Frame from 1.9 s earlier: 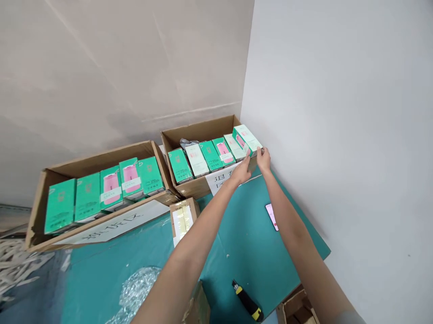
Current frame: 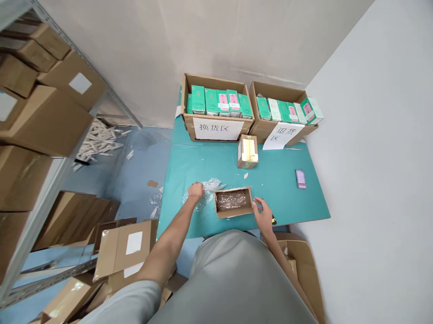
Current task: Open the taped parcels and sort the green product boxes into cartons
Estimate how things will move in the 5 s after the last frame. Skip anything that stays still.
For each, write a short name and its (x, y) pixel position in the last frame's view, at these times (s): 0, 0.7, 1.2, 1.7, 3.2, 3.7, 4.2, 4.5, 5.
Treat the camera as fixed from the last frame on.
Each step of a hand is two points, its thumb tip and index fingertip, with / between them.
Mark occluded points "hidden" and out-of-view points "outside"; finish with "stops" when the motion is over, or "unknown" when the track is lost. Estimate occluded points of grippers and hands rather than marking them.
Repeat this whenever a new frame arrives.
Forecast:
small open cardboard box: (233, 202) (236, 205) (233, 195) (233, 200) (211, 233) outside hidden hidden hidden
clear bubble wrap: (205, 192) (241, 193) (237, 197) (232, 203) (207, 240) outside hidden hidden hidden
left hand: (203, 191)/(202, 189) (226, 200)/(228, 198) (230, 197)/(232, 195) (222, 203)/(224, 201) (181, 260)/(193, 252) outside outside outside (244, 278)/(240, 258)
right hand: (254, 202)/(253, 199) (245, 201)/(243, 196) (242, 201)/(239, 199) unknown

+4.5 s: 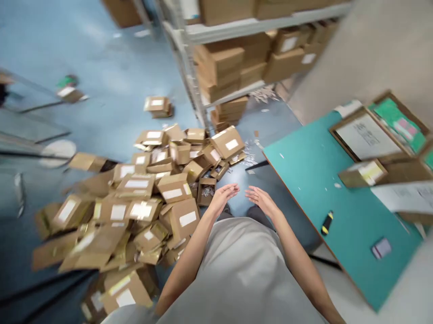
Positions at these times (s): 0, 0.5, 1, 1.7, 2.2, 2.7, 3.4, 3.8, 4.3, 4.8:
left hand: (234, 186)/(237, 185) (329, 195)/(324, 191) (381, 275)/(367, 268) outside/(341, 319) (345, 312)/(334, 308) outside (250, 323)/outside (248, 305)/(245, 311) (243, 279)/(241, 286) (238, 270)/(238, 276)
right hand: (252, 187)/(248, 187) (356, 228)/(345, 219) outside/(383, 306) outside outside outside outside (240, 314)/(237, 317) (234, 286)/(235, 293) (227, 275)/(232, 283)

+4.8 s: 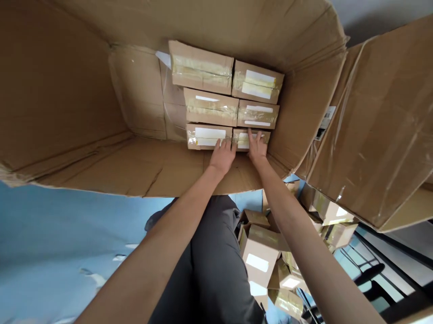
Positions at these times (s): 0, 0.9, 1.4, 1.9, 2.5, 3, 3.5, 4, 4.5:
taped parcel with white labels: (250, 140) (177, 285) hidden hidden hidden hidden hidden hidden hidden
left hand: (230, 157)/(236, 141) outside unknown
right hand: (250, 148)/(250, 129) outside unknown

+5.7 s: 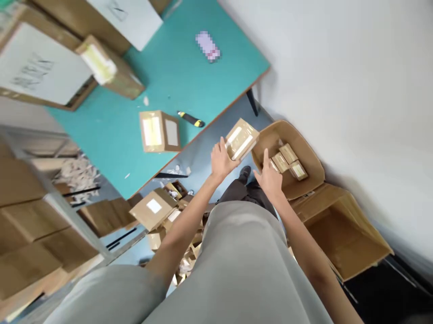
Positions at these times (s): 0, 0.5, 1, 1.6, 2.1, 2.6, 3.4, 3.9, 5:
taped parcel with white labels: (160, 131) (160, 131) (160, 131) (160, 131) (160, 131) (160, 131) (160, 131) (160, 131) (143, 139)
taped parcel with narrow white strips: (241, 140) (163, 123) (159, 130) stops
taped parcel with white labels: (298, 171) (298, 171) (298, 171) (298, 171) (298, 171) (296, 168) (301, 178) (269, 175) (101, 138)
left hand: (237, 161)/(221, 138) (172, 136)/(139, 129) (252, 144)/(242, 122) (293, 179)/(300, 164) (280, 181)/(285, 169) (278, 180)/(283, 170) (261, 192)/(269, 186) (252, 188)/(262, 169) (117, 154)/(90, 150)
right hand: (256, 171)/(267, 149) (248, 169)/(256, 150) (277, 181)/(293, 169) (297, 183)/(317, 177) (293, 168)/(303, 166) (293, 171)/(302, 165) (298, 183)/(303, 171) (273, 186)/(257, 169) (152, 139)/(169, 127)

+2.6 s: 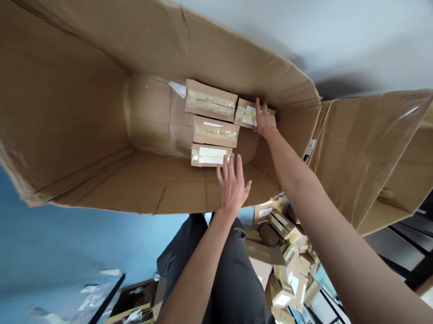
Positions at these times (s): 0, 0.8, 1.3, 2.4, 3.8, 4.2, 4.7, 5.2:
taped parcel with white labels: (253, 115) (293, 154) hidden hidden hidden hidden hidden hidden
left hand: (248, 180)/(239, 155) (242, 277)/(246, 240) unknown
right hand: (253, 125)/(258, 100) (297, 176)/(288, 136) unknown

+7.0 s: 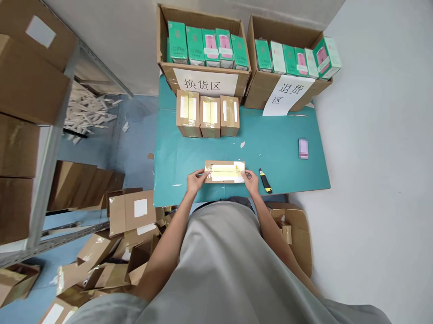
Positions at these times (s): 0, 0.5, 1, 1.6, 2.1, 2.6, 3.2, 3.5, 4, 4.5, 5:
left hand: (208, 170)/(206, 171) (209, 186)/(206, 176) (207, 175)/(208, 178) (200, 176)/(204, 181) (205, 184)/(205, 185) (203, 173)/(204, 174) (204, 186)/(204, 182) (209, 188)/(208, 183) (206, 177)/(206, 181) (203, 189)/(204, 187) (199, 175)/(199, 174)
right hand: (243, 171)/(242, 172) (239, 185)/(242, 176) (240, 175)/(240, 171) (243, 176)/(239, 179) (237, 184)/(238, 183) (245, 173)/(244, 174) (246, 182)/(245, 180) (238, 186)/(238, 183) (239, 175)/(238, 179) (241, 187)/(239, 183) (240, 170)/(239, 171)

